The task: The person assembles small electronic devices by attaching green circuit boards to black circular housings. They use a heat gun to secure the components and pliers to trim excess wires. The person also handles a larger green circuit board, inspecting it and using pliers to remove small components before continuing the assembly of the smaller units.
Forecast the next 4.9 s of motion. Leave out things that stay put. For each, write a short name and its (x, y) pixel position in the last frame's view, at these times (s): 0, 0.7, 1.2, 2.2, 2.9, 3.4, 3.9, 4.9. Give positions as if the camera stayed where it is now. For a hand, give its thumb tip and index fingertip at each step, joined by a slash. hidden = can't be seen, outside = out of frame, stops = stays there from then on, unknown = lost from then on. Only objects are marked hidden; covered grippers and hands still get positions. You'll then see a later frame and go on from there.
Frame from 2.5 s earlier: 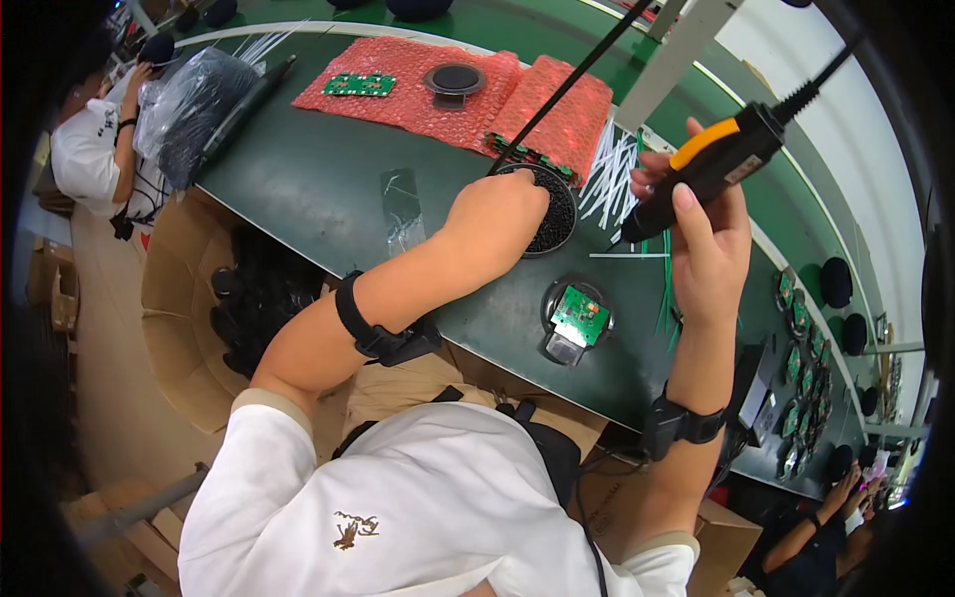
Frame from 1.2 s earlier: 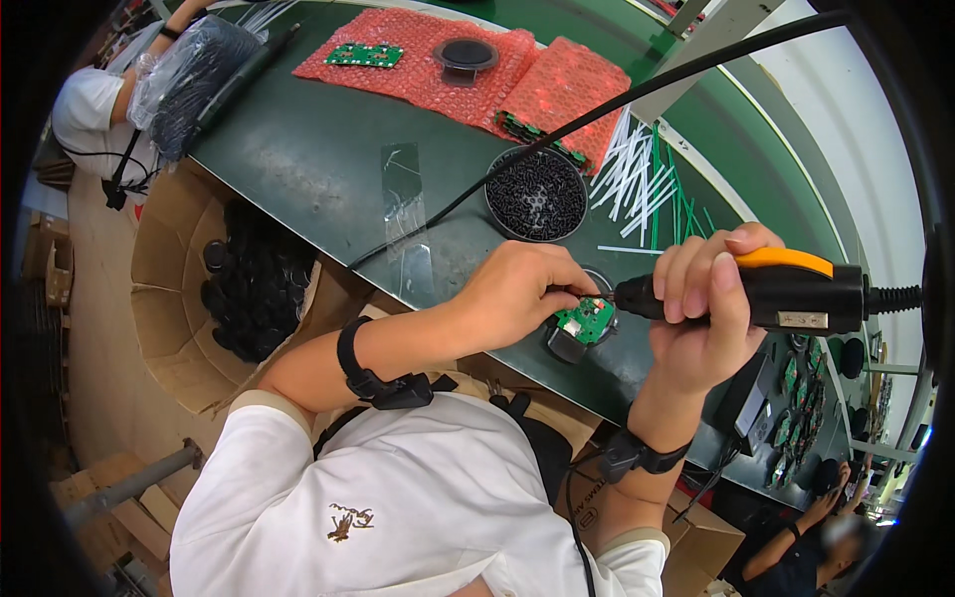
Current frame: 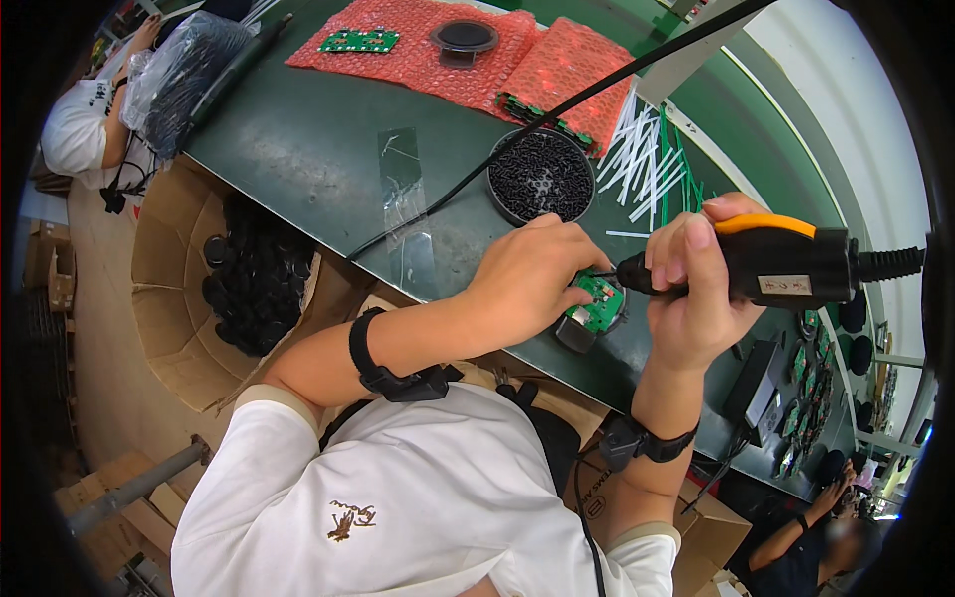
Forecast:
black and orange electric screwdriver: (746, 267) (723, 265) (756, 219) (758, 162) stops
round black housing with green board fitted: (591, 310) (593, 310) (589, 308) (600, 341) (822, 382) hidden hidden hidden
navy round speaker shell: hidden hidden outside outside outside outside (601, 3) (655, 357)
white zip tie: hidden hidden hidden outside outside outside outside (747, 361)
left hand: (582, 300)/(597, 263) (583, 300)/(593, 268) (584, 298)/(600, 263) (545, 272)/(563, 258) (520, 308)/(537, 296) (524, 317)/(536, 296) (525, 320)/(537, 295) (631, 410)/(691, 341)
right hand: (682, 221)/(714, 201) (640, 222)/(675, 219) (705, 230)/(740, 176) (644, 363)/(636, 359) (820, 382)/(825, 391) (714, 81)/(715, 69) (686, 31)/(685, 38) (730, 343)/(715, 358)

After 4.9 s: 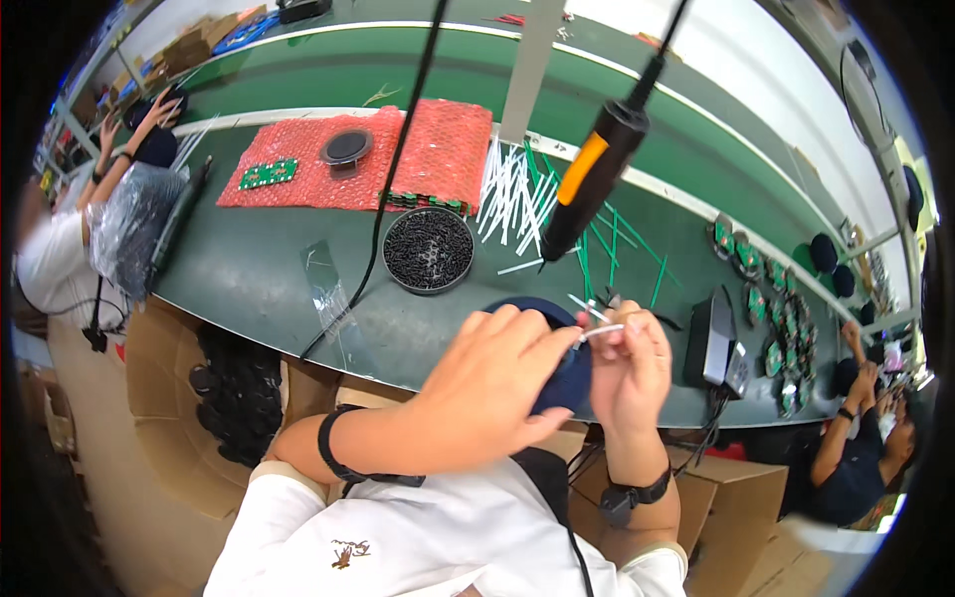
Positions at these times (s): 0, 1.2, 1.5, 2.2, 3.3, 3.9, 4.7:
navy round speaker shell: (540, 358) (500, 360) (500, 361) (498, 358) (652, 132) (685, 155) (685, 155)
black and yellow cutting pliers: (618, 303) (629, 381) (572, 391) (624, 327) stops
white zip tie: (603, 330) (630, 368) (630, 383) (490, 221) hidden hidden hidden
small green circuit board: (282, 170) (282, 170) (282, 170) (282, 170) (282, 170) (282, 170) (317, 183)
small green circuit board: (254, 176) (254, 176) (254, 176) (254, 176) (254, 176) (254, 176) (279, 192)
left hand: (555, 411)/(580, 334) (536, 401)/(565, 353) (536, 402)/(565, 354) (445, 280)/(436, 282) (455, 349)/(458, 331) (340, 270)/(344, 258) (294, 225)/(278, 190)
right hand: (630, 321)/(621, 340) (614, 388)/(630, 363) (570, 405)/(575, 372) (614, 341)/(639, 307) (657, 155)/(684, 137) (664, 181)/(671, 179) (481, 347)/(489, 336)

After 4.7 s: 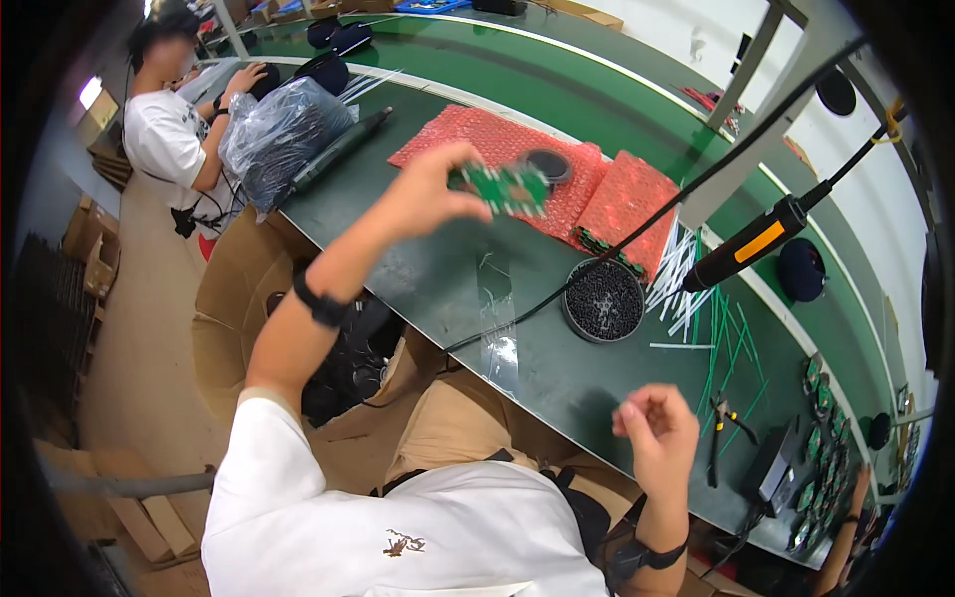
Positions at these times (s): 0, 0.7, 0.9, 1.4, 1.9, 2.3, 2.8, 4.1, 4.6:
small green circuit board: (522, 191) (677, 397) (671, 434) (659, 437) (669, 422) (673, 424) (650, 426) (634, 393) (642, 401)
small green circuit board: (477, 181) (512, 227) (474, 179) stops
round black housing: (549, 167) (549, 167) (549, 167) (553, 172) (612, 382) (625, 392) (627, 382) (636, 409) (642, 412)
left hand: (482, 219)/(478, 178) (520, 249)/(523, 229) (488, 178)/(479, 156) (543, 160)/(520, 152) (571, 407)/(602, 400) (598, 434)/(623, 391) (621, 448)/(645, 411) (610, 431)/(626, 390) (622, 418)/(632, 392)
right hand: (622, 405)/(630, 398) (674, 389)/(678, 391) (667, 425)/(675, 426) (652, 432)/(664, 431) (663, 428)/(694, 404) (674, 431)/(696, 406) (658, 427)/(669, 396) (639, 429)/(650, 403) (639, 418)/(653, 404)

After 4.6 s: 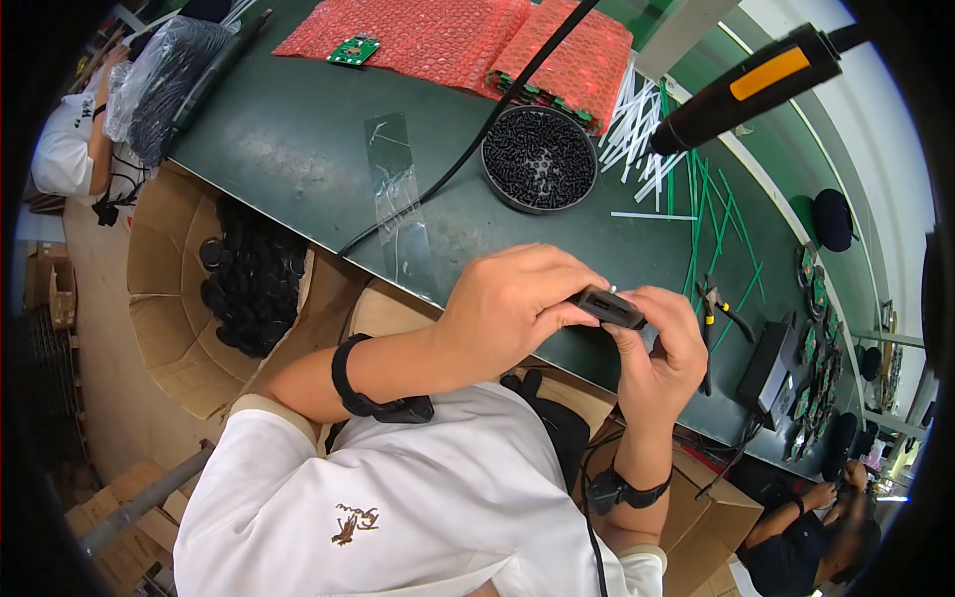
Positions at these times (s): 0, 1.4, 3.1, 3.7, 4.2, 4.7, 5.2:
black and orange electric screwdriver: (749, 87) (749, 87) (765, 139) (791, 265) (785, 297) (780, 294) (768, 271)
small green circuit board: (609, 291) hidden (591, 307) stops
round black housing: (609, 307) (598, 306) (585, 308) stops
left hand: (583, 316)/(593, 280) (576, 320)/(593, 287) (541, 178)/(545, 161) (563, 231)/(571, 221) (576, 297)/(588, 281) (575, 301)/(593, 282) (578, 299)/(594, 251)
right hand: (607, 314)/(624, 296) (600, 317)/(622, 297) (718, 173)/(740, 120) (745, 223)/(757, 196) (741, 246)/(765, 205) (731, 246)/(756, 206) (707, 209)/(738, 184)

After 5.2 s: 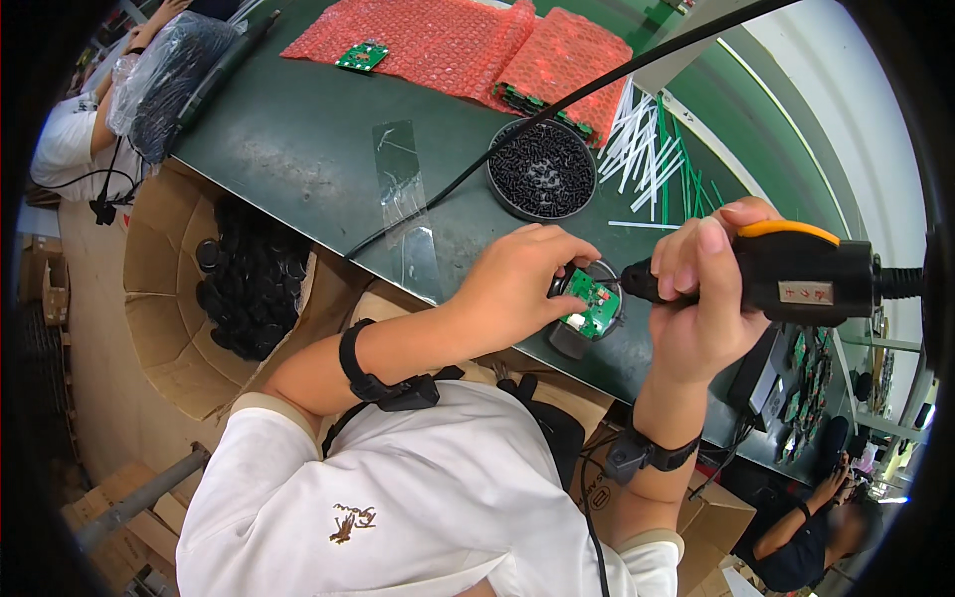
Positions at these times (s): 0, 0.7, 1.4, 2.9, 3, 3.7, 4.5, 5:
black and orange electric screwdriver: (757, 276) (742, 265) (722, 271) outside outside (743, 104) (711, 97) (711, 97)
small green circuit board: (591, 304) (591, 304) (592, 306) (582, 299) (582, 299) (582, 299) (608, 355) (791, 447)
round black housing: (585, 312) (584, 314) (585, 315) (579, 309) (579, 309) (579, 309) (604, 357) (790, 448)
red bubble wrap sheet: (418, 42) (418, 42) (418, 42) (412, 45) (418, 44) (393, 43) stops
left hand: (576, 305)/(592, 258) (579, 308)/(593, 271) (578, 306)/(588, 270) (491, 73)/(486, 55) (493, 72)/(489, 57) (497, 198)/(497, 191) (576, 377)/(612, 357) (547, 335)/(562, 322)
right hand: (701, 220)/(730, 197) (680, 216)/(712, 189) (642, 228)/(679, 216) outside outside (659, 139)/(688, 113) (629, 370)/(632, 346) (804, 444)/(803, 448)

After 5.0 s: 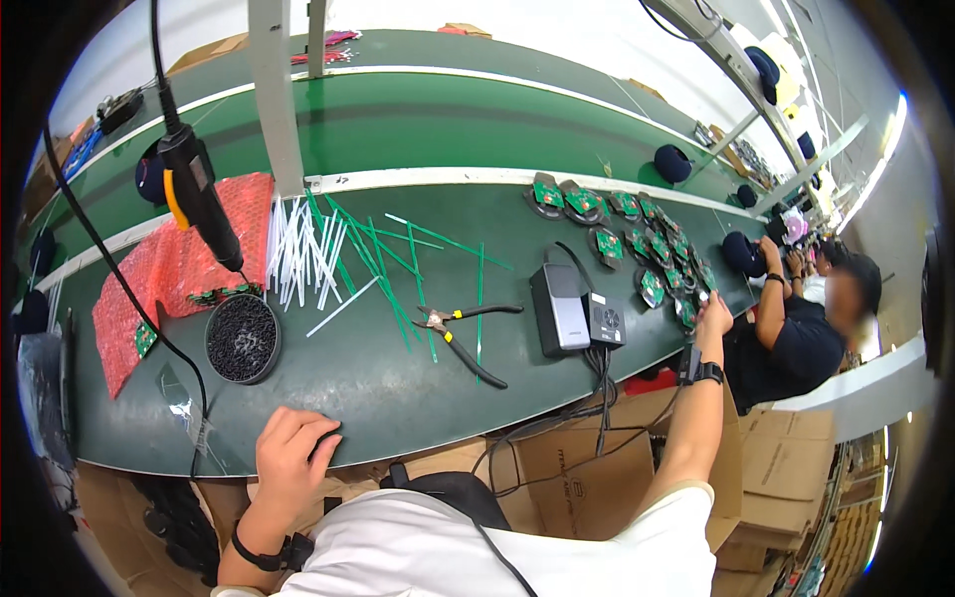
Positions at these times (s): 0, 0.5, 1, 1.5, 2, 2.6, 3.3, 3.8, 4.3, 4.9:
small green circuit board: (145, 339) (145, 339) (146, 338) (190, 402) (387, 344) (342, 366) stops
bunch of round black housings: hidden hidden hidden hidden hidden hidden (248, 490) (238, 476) (162, 501) (136, 337)
left hand: (336, 442)/(331, 429) (353, 436)/(345, 425) (158, 345)/(136, 326) (209, 428)/(168, 383) (120, 491)/(113, 483) (234, 484)/(212, 486) (243, 493)/(231, 494) (234, 467)/(233, 473) (160, 520)/(158, 505) (131, 352)/(104, 326)
right hand: (711, 290)/(715, 292) (705, 288)/(704, 288) (611, 299)/(605, 289) (373, 413)/(367, 387) (384, 343)/(380, 321) (291, 444)/(297, 436) (286, 450)/(300, 440) (279, 454)/(292, 448) (291, 453)/(281, 443) (298, 470)/(294, 457)

